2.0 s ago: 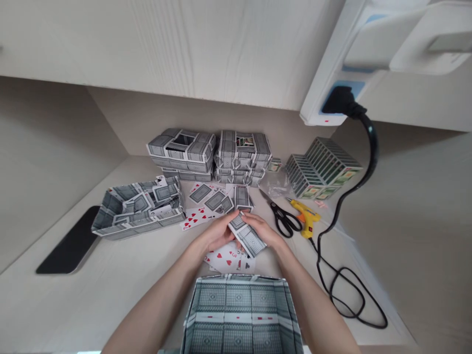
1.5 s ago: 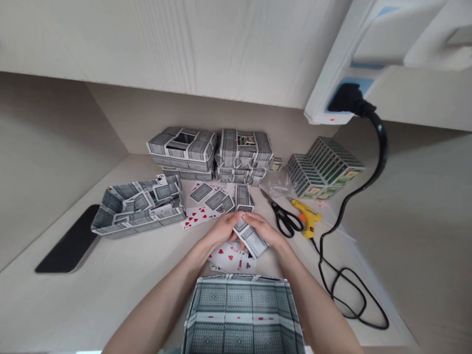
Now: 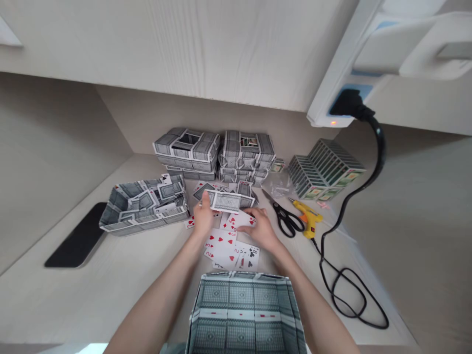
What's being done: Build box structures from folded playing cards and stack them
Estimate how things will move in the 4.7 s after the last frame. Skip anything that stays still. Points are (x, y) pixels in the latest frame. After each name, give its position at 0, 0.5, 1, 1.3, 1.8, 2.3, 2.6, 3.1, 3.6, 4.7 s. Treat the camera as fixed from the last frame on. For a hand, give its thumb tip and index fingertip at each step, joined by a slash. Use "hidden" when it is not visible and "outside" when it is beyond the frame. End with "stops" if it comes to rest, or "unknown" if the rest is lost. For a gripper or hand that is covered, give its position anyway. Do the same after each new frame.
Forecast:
folded playing-card panel: (229, 201) (223, 199) (223, 199) (224, 202) (224, 206) (227, 210) (226, 210) (228, 210) (228, 207) (235, 212)
red hearts playing card: (243, 219) (251, 207) (253, 207) (249, 211) (246, 220) (248, 225) (247, 223) (248, 223) (249, 219) (252, 223)
left hand: (208, 192)/(216, 201) (207, 192)/(213, 194) (204, 190)/(213, 198) (206, 191)/(214, 200) (207, 191)/(213, 203) (211, 193)/(216, 206) (211, 193)/(215, 207) (213, 195)/(217, 206) (211, 193)/(217, 205) (223, 198)/(224, 215)
right hand: (237, 228)/(242, 215) (255, 210)/(250, 211) (256, 207)/(253, 209) (250, 211)/(249, 214) (245, 220)/(245, 225) (246, 223)/(246, 229) (247, 223)/(245, 227) (248, 223)/(247, 226) (249, 219)/(248, 220) (247, 219)/(247, 221)

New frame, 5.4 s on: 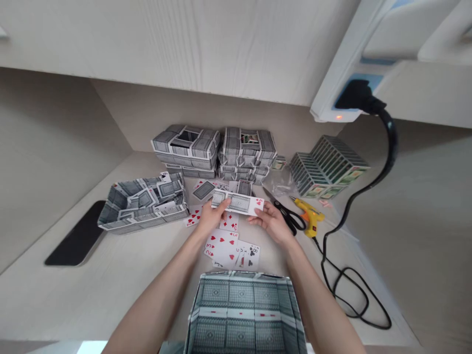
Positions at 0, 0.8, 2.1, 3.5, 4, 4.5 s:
folded playing-card panel: (234, 203) (238, 206) (240, 210) (239, 205) stops
left hand: (231, 201)/(226, 213) (239, 209)/(236, 215) (242, 214)/(238, 222) (239, 209)/(229, 193) (222, 200)/(226, 194) (228, 198)/(226, 200)
right hand: (254, 211)/(256, 206) (255, 214)/(255, 206) (251, 213)/(254, 214) (251, 208)/(253, 204) (264, 202)/(258, 201) (258, 205)/(255, 217)

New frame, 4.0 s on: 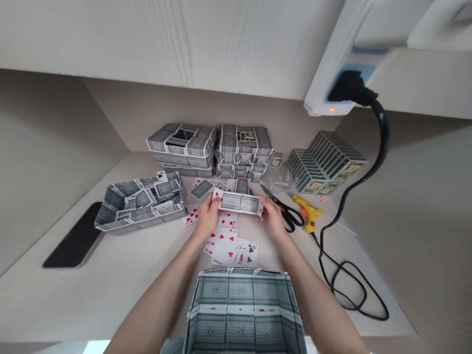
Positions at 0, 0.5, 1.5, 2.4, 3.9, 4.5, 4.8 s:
folded playing-card panel: (239, 203) (238, 202) (253, 189) (240, 199) (245, 198) (262, 194) (265, 191)
open playing-card box: (244, 311) (244, 311) (244, 311) (244, 311) (244, 311) (223, 267) (246, 256)
left hand: (220, 199)/(223, 193) (225, 197)/(224, 199) (233, 213)/(236, 199) (217, 201)/(221, 194) (244, 225)/(250, 214) (209, 234)/(216, 231) (218, 228)/(217, 217)
right hand: (262, 199)/(255, 198) (256, 202)/(253, 215) (274, 192)/(258, 198) (265, 197)/(264, 199) (260, 202)/(261, 199) (269, 198)/(272, 196) (271, 198)/(273, 195)

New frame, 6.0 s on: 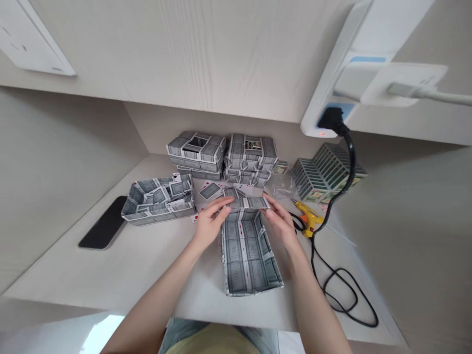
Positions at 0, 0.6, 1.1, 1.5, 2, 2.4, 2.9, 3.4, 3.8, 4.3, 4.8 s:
left hand: (230, 209)/(234, 202) (231, 219)/(229, 203) (226, 220)/(225, 203) (222, 215)/(220, 200) (223, 217)/(223, 204) (221, 215)/(222, 203) (220, 215)/(221, 206) (221, 218)/(222, 208) (221, 222)/(223, 210) (221, 217)/(222, 204) (222, 216)/(224, 202)
right hand: (267, 212)/(264, 196) (270, 225)/(267, 206) (268, 227)/(266, 207) (264, 229)/(262, 207) (265, 224)/(263, 206) (265, 225)/(262, 206) (263, 222)/(260, 205) stops

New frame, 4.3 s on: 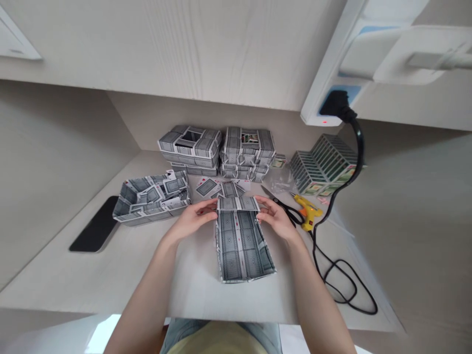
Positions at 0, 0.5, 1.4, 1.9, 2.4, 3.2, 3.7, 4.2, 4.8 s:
right hand: (257, 216)/(255, 198) (258, 217)/(256, 199) (261, 216)/(256, 200) (258, 213)/(256, 202) (258, 215)/(256, 203) (259, 213)/(257, 203) (258, 211)/(256, 201) (256, 205)/(253, 201) (257, 211)/(255, 198)

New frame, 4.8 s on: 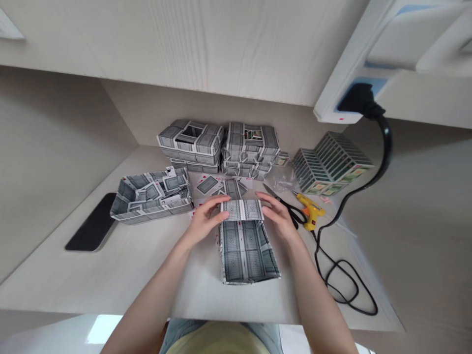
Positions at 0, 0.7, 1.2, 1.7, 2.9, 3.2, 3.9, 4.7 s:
folded playing-card panel: (243, 209) (241, 210) (243, 210) (245, 221) (245, 221) (245, 221) (226, 211) (228, 218)
open playing-card box: (247, 246) (247, 246) (247, 246) (247, 246) (247, 246) (247, 246) (245, 224) (247, 229)
second folded playing-card panel: (232, 188) (232, 188) (232, 188) (232, 188) (243, 200) (249, 208) (282, 193) (282, 200)
left hand: (228, 214)/(230, 201) (229, 216)/(229, 200) (225, 210)/(227, 196) (221, 207)/(224, 198) (216, 199)/(216, 200) (223, 206)/(225, 200) (213, 208)/(217, 193) (222, 214)/(232, 205)
right hand: (261, 210)/(258, 197) (259, 217)/(255, 199) (260, 217)/(256, 199) (266, 206)/(255, 203) (273, 211)/(265, 192) (271, 205)/(269, 202) (296, 197)/(298, 187) (290, 198)/(291, 199)

